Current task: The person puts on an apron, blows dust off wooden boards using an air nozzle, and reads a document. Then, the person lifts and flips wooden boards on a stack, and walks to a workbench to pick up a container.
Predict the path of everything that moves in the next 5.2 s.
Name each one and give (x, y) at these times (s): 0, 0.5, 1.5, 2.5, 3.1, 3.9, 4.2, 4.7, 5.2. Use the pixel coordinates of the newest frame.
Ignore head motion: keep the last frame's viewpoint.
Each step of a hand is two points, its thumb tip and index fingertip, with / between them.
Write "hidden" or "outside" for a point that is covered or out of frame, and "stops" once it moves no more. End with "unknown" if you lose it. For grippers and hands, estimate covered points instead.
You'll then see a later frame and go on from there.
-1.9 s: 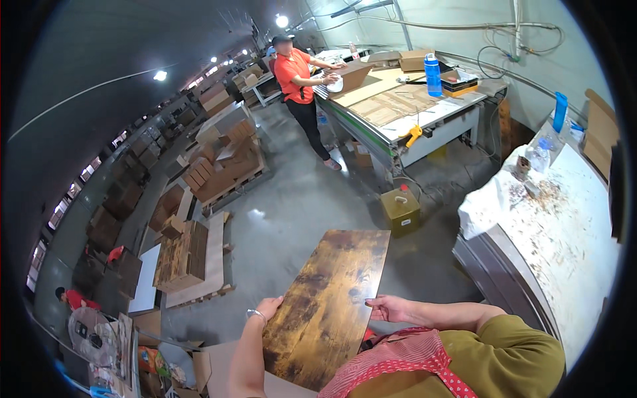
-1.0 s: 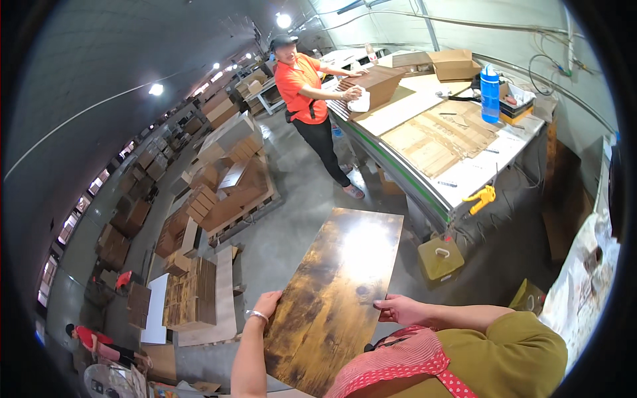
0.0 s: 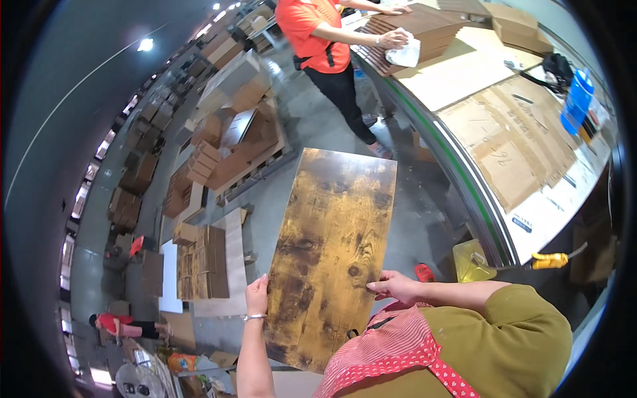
rustic brown wood-grain board: (331, 257) (338, 237) (341, 231) (314, 328) outside outside outside hidden hidden
left hand: (263, 275)/(267, 284) (275, 264)/(275, 274) (284, 255)/(283, 266) (295, 392)/(305, 392) outside outside unknown
right hand: (370, 285)/(366, 284) (377, 267)/(377, 272) (382, 251)/(390, 260) (359, 346)/(358, 348) (363, 378)/(362, 382) outside outside outside unknown

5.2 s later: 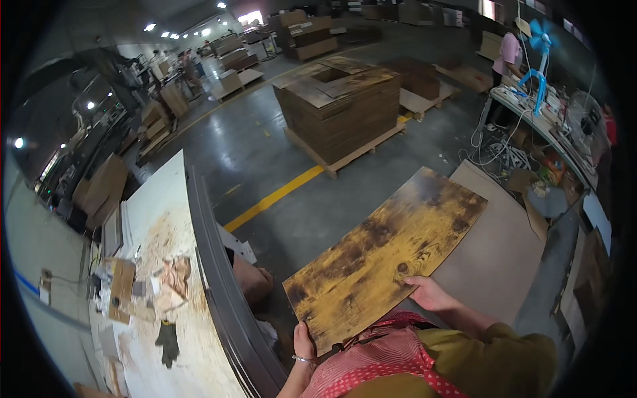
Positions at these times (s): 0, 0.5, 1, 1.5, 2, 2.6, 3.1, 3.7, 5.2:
rustic brown wood-grain board: (386, 257) (365, 195) (359, 157) (371, 130) (369, 93) (355, 90) (357, 100) stops
left hand: (301, 322)/(308, 320) (285, 234)/(289, 240) (291, 174)/(297, 181) (319, 133)/(322, 141) (328, 102)/(330, 109) (316, 101)/(317, 106) (320, 106)/(315, 110) (322, 113)/(315, 115) (320, 112)/(315, 116)
right hand: (409, 280)/(396, 280) (382, 204)/(378, 206) (373, 162)/(370, 164) (384, 135)/(384, 137) (381, 95)/(381, 97) (365, 90)/(365, 92) (369, 97)/(371, 101) (389, 87)/(395, 88) (393, 90)/(398, 95)

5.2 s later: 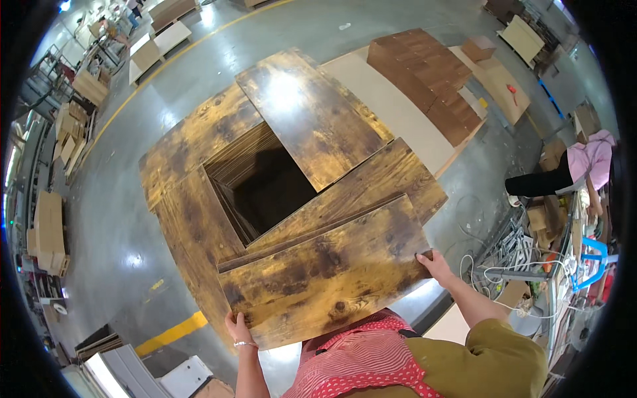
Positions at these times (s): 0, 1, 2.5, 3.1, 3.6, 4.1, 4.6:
rustic brown wood-grain board: (326, 274) (329, 287) (323, 280) (326, 272) (314, 260) (314, 260) (292, 255)
rustic brown wood-grain board: (307, 114) (307, 114) (307, 114) (321, 124) (308, 116) (297, 110) (284, 113)
left hand: (240, 314)/(232, 311) (226, 334)/(235, 332) (234, 301)/(227, 290) (278, 165)/(275, 174) (271, 142)/(267, 150) (260, 130)/(261, 138) (245, 137)/(247, 147)
right hand: (419, 257)/(424, 255) (429, 255)/(427, 259) (419, 259)/(420, 263) (426, 285)/(420, 280) (414, 288)/(413, 282) (420, 282)/(414, 275) (409, 304)/(413, 297)

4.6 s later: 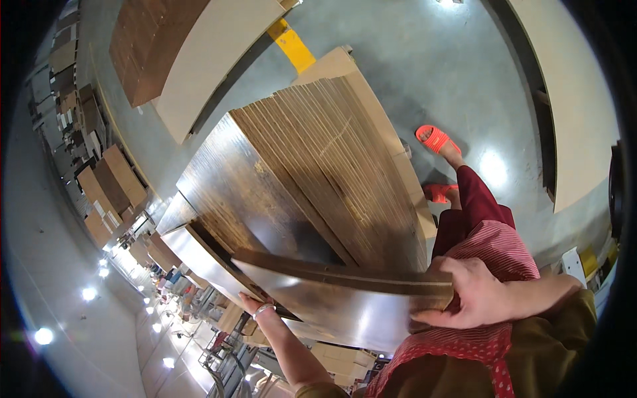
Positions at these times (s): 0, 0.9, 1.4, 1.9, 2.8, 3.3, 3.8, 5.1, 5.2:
rustic brown wood-grain board: (333, 303) (381, 258) (371, 305) (371, 305) hidden hidden hidden hidden hidden
rustic brown wood-grain board: (209, 264) (207, 297) (234, 295) (279, 298) (336, 298) (351, 266) (357, 271) (354, 249) (353, 262)
left hand: (236, 293)/(246, 283) (231, 312)/(238, 305) (280, 308)/(288, 292) (342, 370)/(344, 342) (397, 352)/(394, 330) (399, 313)/(417, 295) (400, 335)/(406, 327) (402, 338)/(400, 339) (405, 340)/(404, 340)
right hand: (420, 320)/(434, 277) (440, 249)/(436, 229) (267, 287)/(273, 269) (306, 393)/(311, 338) (347, 388)/(341, 315) (319, 214)/(316, 173) (312, 175)/(304, 125) (292, 150)/(288, 106) (299, 180)/(297, 135)

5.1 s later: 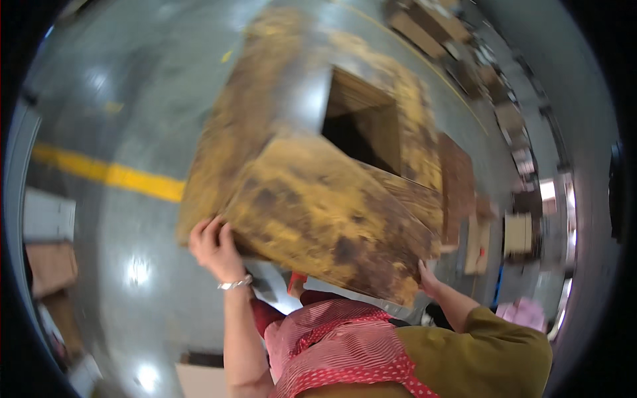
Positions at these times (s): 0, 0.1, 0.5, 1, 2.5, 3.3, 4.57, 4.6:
rustic brown wood-grain board: (328, 219) (336, 215) (340, 231) (349, 229) (388, 217) (385, 213) stops
left hand: (225, 228)/(218, 221) (217, 230)/(210, 225) (199, 195)/(189, 191) (204, 201)/(192, 202) (300, 247)/(283, 238) (168, 279)/(166, 273) (208, 233)/(217, 242) (209, 234)/(217, 243)
right hand: (418, 262)/(418, 264) (416, 261)/(414, 262) (406, 265)/(392, 267) (415, 261)/(397, 266) (438, 229)/(438, 228) (402, 306)/(401, 305) (321, 254)/(309, 257) (322, 254)/(310, 257)

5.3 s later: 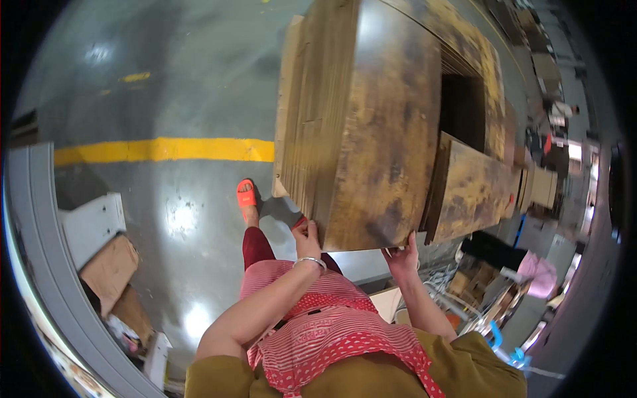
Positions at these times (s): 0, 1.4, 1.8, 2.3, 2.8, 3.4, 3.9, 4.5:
left hand: (311, 221)/(305, 225) (322, 143)/(308, 148) (329, 150)/(312, 154) (335, 166)/(319, 170) (327, 158)/(311, 167) (327, 158)/(310, 163) (306, 185)/(294, 186) (249, 355)/(250, 338)
right hand: (415, 235)/(402, 231) (387, 229)/(362, 217) (372, 213)/(356, 215) (393, 230)/(388, 220) (383, 231)/(391, 223) (381, 221)/(384, 207) (373, 226)/(372, 215) (319, 264)/(317, 260)

